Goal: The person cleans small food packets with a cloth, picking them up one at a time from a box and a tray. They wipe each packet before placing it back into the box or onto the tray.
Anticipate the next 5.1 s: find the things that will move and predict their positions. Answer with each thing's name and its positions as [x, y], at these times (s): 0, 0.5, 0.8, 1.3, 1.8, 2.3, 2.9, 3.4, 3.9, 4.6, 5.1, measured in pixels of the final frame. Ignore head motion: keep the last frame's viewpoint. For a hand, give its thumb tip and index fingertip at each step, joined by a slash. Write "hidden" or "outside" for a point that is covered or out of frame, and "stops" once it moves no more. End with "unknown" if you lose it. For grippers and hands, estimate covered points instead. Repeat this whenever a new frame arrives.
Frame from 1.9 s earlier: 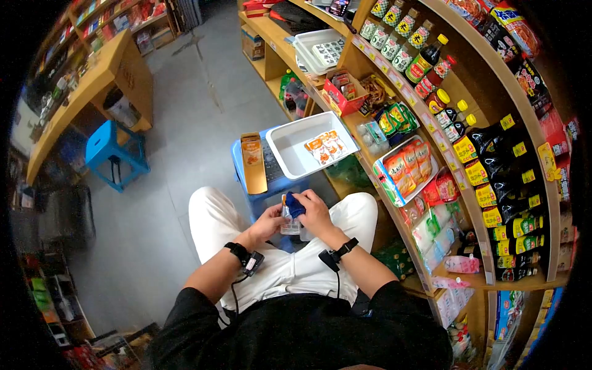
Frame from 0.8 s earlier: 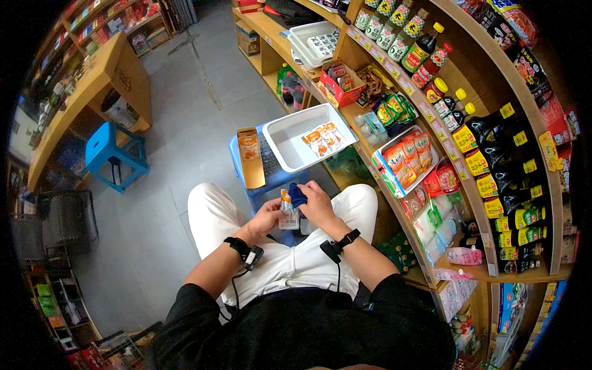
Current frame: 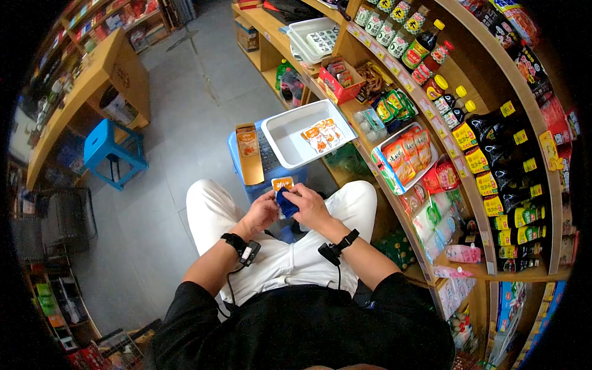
dark blue cloth: [286, 203] [293, 204] [296, 193] [294, 194] [282, 210] [304, 202] [321, 194] [337, 188] [339, 185] [340, 189] [333, 190]
orange and white snack packet: [282, 192] [281, 194] [287, 201] [284, 198] [281, 187] [288, 190] [292, 171] [307, 135] [312, 139] stops
left hand: [278, 203]/[287, 188] [274, 188]/[284, 182] [282, 194]/[290, 190] [279, 192]/[288, 186] [270, 186]/[285, 185] [284, 198]/[292, 180] [294, 160]/[287, 156] [305, 139]/[306, 136] [310, 144]/[310, 142] [291, 133]/[288, 132] [246, 137]/[245, 131]
right hand: [294, 205]/[286, 192] [301, 203]/[291, 193] [301, 198]/[296, 181] [299, 198]/[296, 184] [292, 211]/[283, 203] [303, 205]/[304, 195] [320, 193]/[315, 184] [340, 179]/[337, 176] [341, 178]/[337, 179] [347, 176]/[331, 176] [333, 182]/[327, 179]

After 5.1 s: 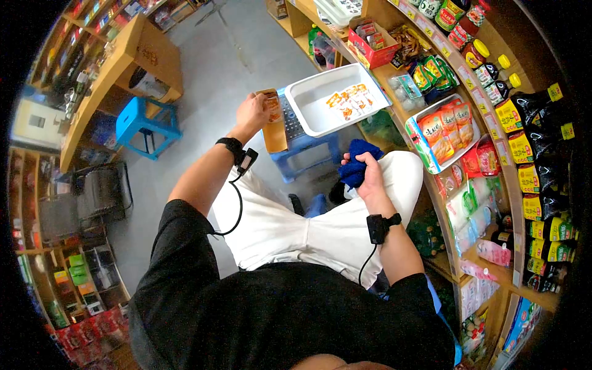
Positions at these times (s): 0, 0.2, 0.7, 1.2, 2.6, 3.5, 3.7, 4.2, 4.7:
dark blue cloth: [357, 162] [356, 163] [352, 162] [335, 162] [303, 169] [310, 166] [312, 162] [305, 164] [303, 171]
orange and white snack packet: hidden hidden [270, 107] [273, 127] [311, 169] [314, 179] [315, 183] [311, 180] [309, 168]
left hand: [267, 104]/[266, 98] [269, 106]/[268, 94] [271, 110]/[264, 105] [259, 111]/[260, 108] [306, 169]/[312, 161] [308, 174]/[315, 167] [309, 181]/[314, 178] [306, 175]/[311, 172] [301, 164]/[310, 158]
right hand: [357, 154]/[351, 150] [358, 153]/[353, 150] [352, 152]/[347, 150] [332, 151]/[330, 150] [307, 174]/[301, 156] [317, 173]/[311, 154] [319, 169]/[311, 151] [314, 169]/[303, 152] [312, 176]/[300, 161]

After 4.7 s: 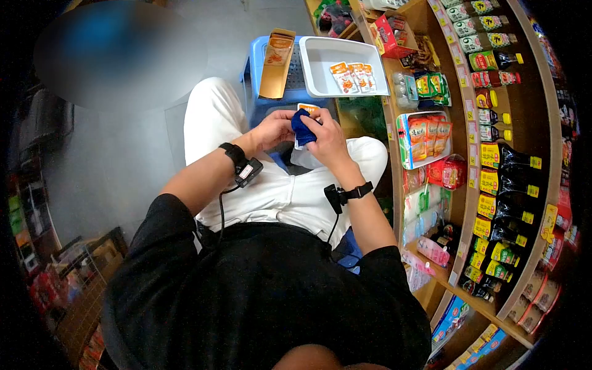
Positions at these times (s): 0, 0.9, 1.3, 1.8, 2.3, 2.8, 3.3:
dark blue cloth: [302, 128] [316, 128] [315, 119] [316, 125] [332, 136] [325, 126] [302, 141]
orange and white snack packet: [306, 126] [305, 121] [307, 136] [303, 115] [304, 112] [313, 118] [307, 117]
left hand: [300, 119]/[309, 116] [299, 114]/[306, 110] [303, 130]/[308, 129] [297, 113]/[303, 109] [293, 107]/[298, 102] [302, 116]/[306, 112] [300, 116]/[310, 110]
right hand: [310, 135]/[304, 116] [320, 135]/[321, 115] [319, 127]/[323, 106] [319, 132]/[324, 111] [330, 124]/[330, 121] [321, 128]/[328, 119] [307, 145]/[303, 126]

